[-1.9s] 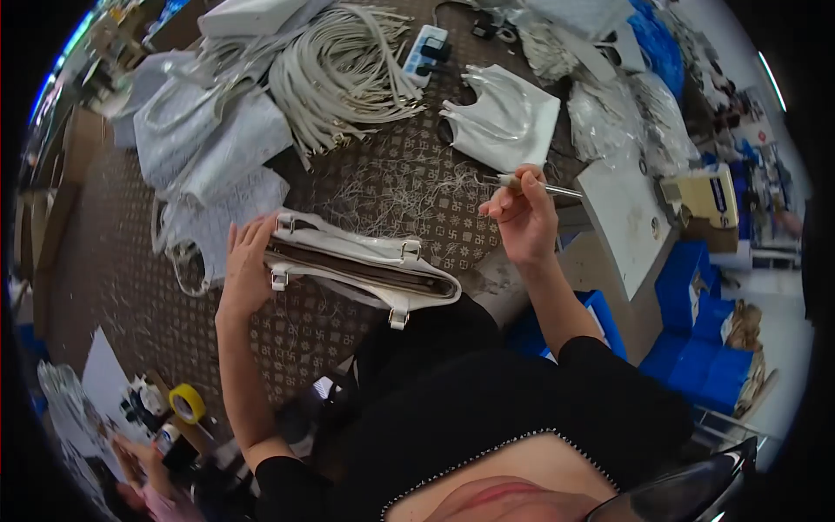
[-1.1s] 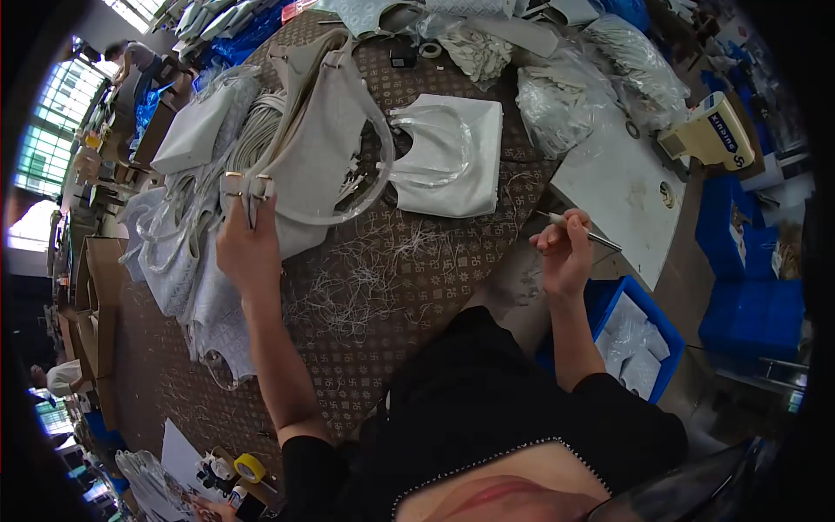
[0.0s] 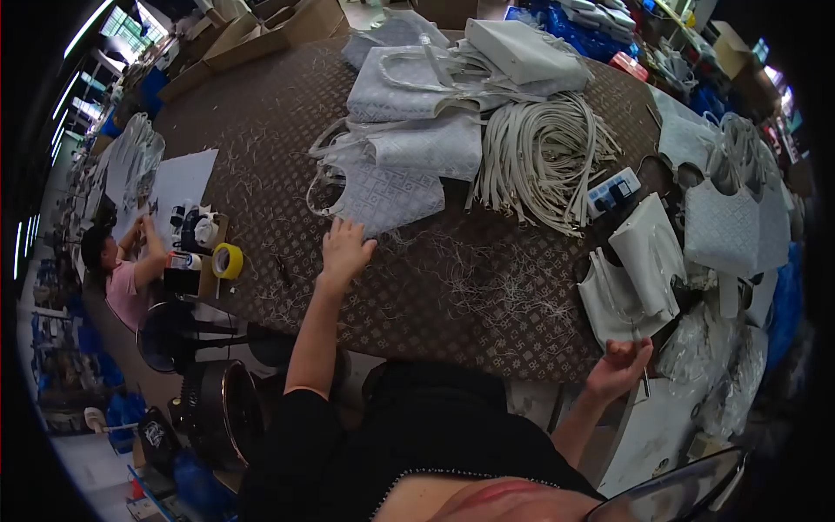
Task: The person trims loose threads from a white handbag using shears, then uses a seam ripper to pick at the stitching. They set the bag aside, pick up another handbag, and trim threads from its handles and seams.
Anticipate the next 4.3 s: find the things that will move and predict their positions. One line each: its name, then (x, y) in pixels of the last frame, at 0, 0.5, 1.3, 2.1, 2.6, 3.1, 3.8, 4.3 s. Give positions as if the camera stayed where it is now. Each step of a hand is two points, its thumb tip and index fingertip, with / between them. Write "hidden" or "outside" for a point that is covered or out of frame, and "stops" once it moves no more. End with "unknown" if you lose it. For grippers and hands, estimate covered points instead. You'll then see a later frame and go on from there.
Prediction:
cream-handled metal seam ripper: (645, 372) (548, 347) (511, 334) (518, 346) (522, 353) (638, 401) (661, 416) (656, 416)
left hand: (370, 244)/(357, 225) (443, 333)/(452, 324) (503, 325)/(515, 321) (517, 338)/(523, 333) (527, 344)/(530, 340) (531, 350)/(534, 333) (420, 353)/(412, 344) (407, 360)/(398, 352)
right hand: (649, 353)/(645, 337) (551, 336)/(546, 329) (532, 359)/(527, 352) (516, 379)/(514, 371) (516, 387)/(516, 381) (622, 409)/(614, 405) (657, 409)/(654, 418) (662, 419)/(657, 431)

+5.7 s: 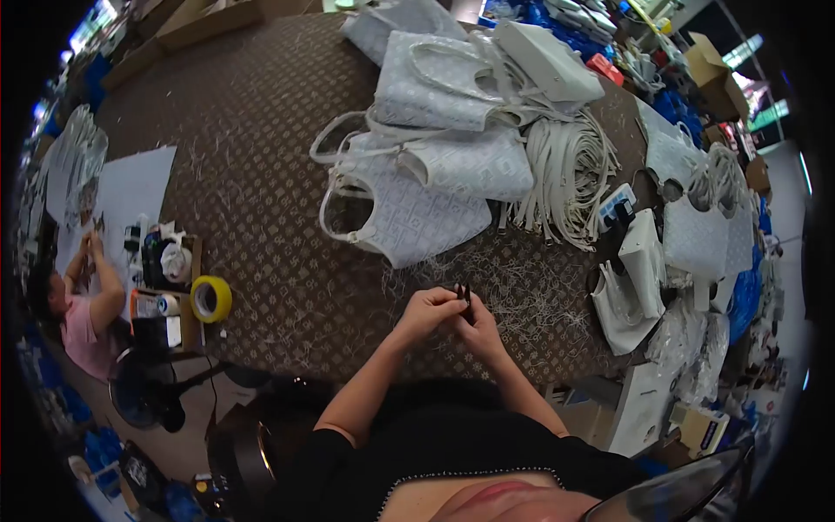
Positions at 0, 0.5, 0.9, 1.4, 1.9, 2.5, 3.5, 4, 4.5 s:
black thread snips: (465, 303) (543, 289) (568, 281) (557, 305) (627, 333) (627, 318) (606, 397) (601, 396) (588, 384)
white embossed handbag with handles: (548, 63) (548, 63) (548, 63) (551, 67) (454, 73) (466, 333) (518, 365) (503, 369) (502, 369)
left hand: (460, 303)/(461, 306) (470, 139)/(470, 93) (559, 108)/(540, 104) (555, 95)/(558, 83) (406, 119)/(408, 105) (384, 362)/(392, 347) (470, 407)/(479, 406) (467, 426)/(478, 433) (469, 422)/(465, 426)
right hand: (452, 312)/(455, 290) (527, 295)/(524, 293) (551, 284)/(549, 278) (544, 302)/(541, 298) (610, 324)/(610, 315) (611, 297)/(600, 283) (576, 394)/(572, 394) (581, 394)/(576, 393) (570, 385)/(561, 377)

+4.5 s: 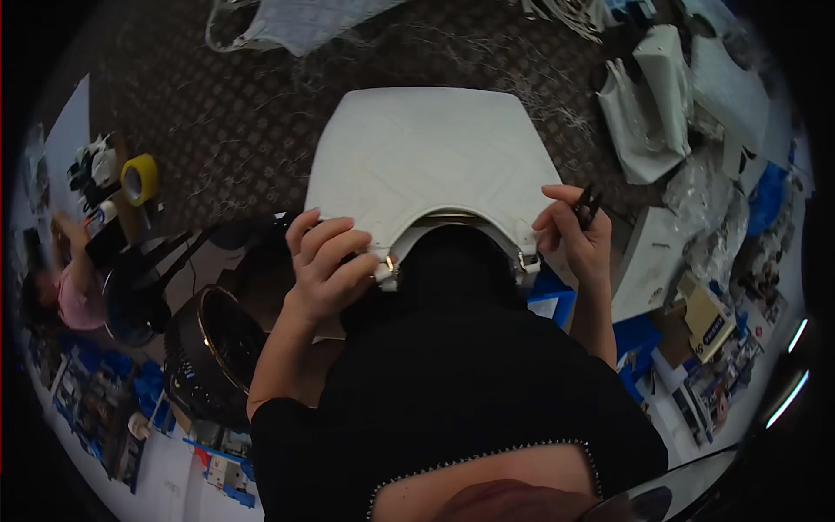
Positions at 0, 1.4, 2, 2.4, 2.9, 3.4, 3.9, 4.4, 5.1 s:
black thread snips: (587, 206) (589, 218) (594, 214) (570, 229) (566, 199) (557, 192) stops
white embossed handbag with handles: (433, 163) (507, 148) (546, 133) (530, 125) (513, 99) (489, 84) (486, 84) (482, 85) (478, 87)
left hand: (386, 254)/(373, 261) (380, 236)/(379, 251) (519, 271)/(515, 201) (536, 211)/(513, 168) (526, 210)/(510, 159) (512, 210)/(502, 162) unknown
right hand: (558, 204)/(545, 189) (556, 228)/(547, 210) (551, 213)/(554, 196) (577, 232)/(567, 215) (563, 208)/(546, 188) (555, 205)/(537, 172) stops

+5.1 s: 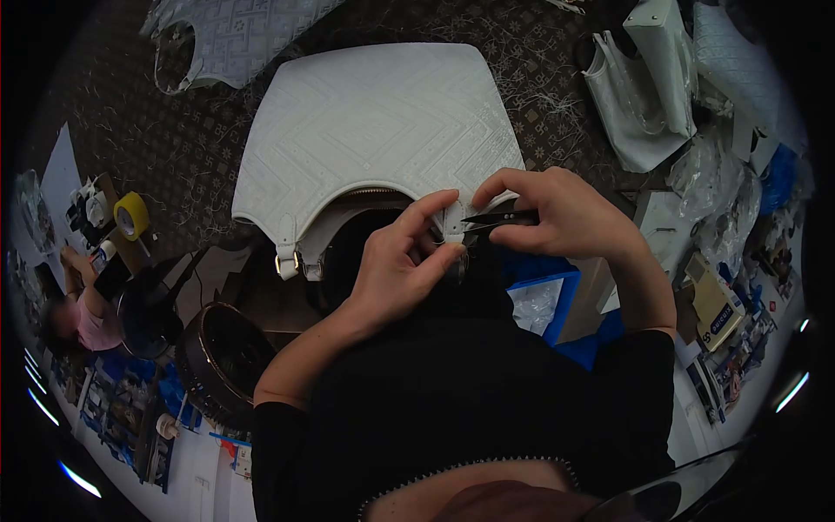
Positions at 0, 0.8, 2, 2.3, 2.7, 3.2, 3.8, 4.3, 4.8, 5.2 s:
black thread snips: (502, 219) (498, 218) (594, 178) (671, 115) outside (510, 55) (475, 54) (505, 149) (477, 147) (473, 144)
white embossed handbag with handles: (378, 128) (378, 128) (351, 97) (329, 119) (355, 98) (362, 138) (349, 173) (340, 173) stops
left hand: (456, 252)/(451, 195) (458, 252)/(452, 194) (306, 212)/(344, 161) (308, 231)/(321, 192) (196, 43)/(246, 66) (232, 19)/(249, 39) (420, 143)/(405, 83) (424, 148)/(437, 84) (427, 152)/(435, 88) (427, 155)/(437, 88)
right hand: (503, 236)/(487, 203) (501, 237)/(485, 203) (556, 203)/(535, 116) (637, 142)/(556, 42) outside (456, 70)/(455, 52) (438, 69)/(432, 67) (486, 157)/(493, 144) (465, 155)/(477, 152) (463, 151)/(476, 153)

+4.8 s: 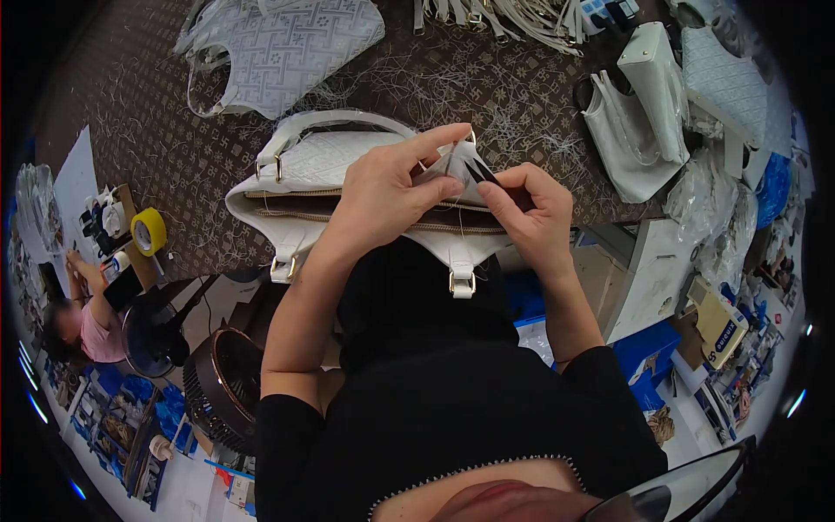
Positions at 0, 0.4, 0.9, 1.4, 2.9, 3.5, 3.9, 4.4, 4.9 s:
black thread snips: (493, 183) (490, 180) (487, 178) (485, 180) (616, 186) (433, 234) (437, 232) (435, 233) (553, 208)
white embossed handbag with handles: (372, 202) (372, 203) (370, 206) (369, 207) (420, 197) (459, 229) stops
left hand: (451, 186)/(459, 131) (452, 189)/(460, 131) (453, 192)/(460, 134) (457, 195)/(460, 138) (331, 131)/(366, 166) (369, 183)/(405, 210) (375, 184)/(412, 214) (373, 183)/(411, 214) (374, 184)/(401, 201)
right hand: (483, 190)/(493, 187) (482, 185)/(492, 188) (483, 188)/(490, 191) (483, 189)/(491, 192) (628, 175)/(620, 157) (426, 244)/(427, 228) (434, 241)/(433, 229) (426, 243)/(424, 231) (565, 200)/(565, 191)

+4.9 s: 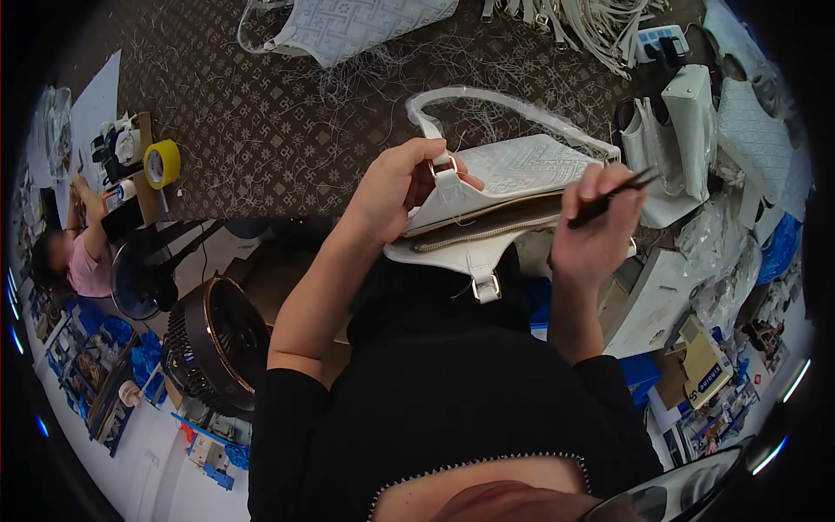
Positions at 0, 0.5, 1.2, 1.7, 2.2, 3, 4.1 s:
black thread snips: (611, 198) (492, 197) (558, 175) (519, 256) (504, 316) (500, 244) (500, 237)
white embossed handbag with handles: (515, 205) (519, 205) (510, 206) (501, 194) (509, 186) (506, 177) (508, 179)
left hand: (436, 142)/(460, 165) (432, 136)/(459, 157) (437, 135)/(462, 158) (434, 107)/(458, 131) (427, 237)/(429, 254) (471, 253)/(473, 226) (478, 268)/(477, 231)
right hand: (622, 194)/(624, 185) (459, 193)/(472, 179) (518, 163)/(537, 159) (507, 267)/(491, 237) (467, 280)/(463, 281) (522, 242)/(521, 244) (504, 233)/(508, 238)

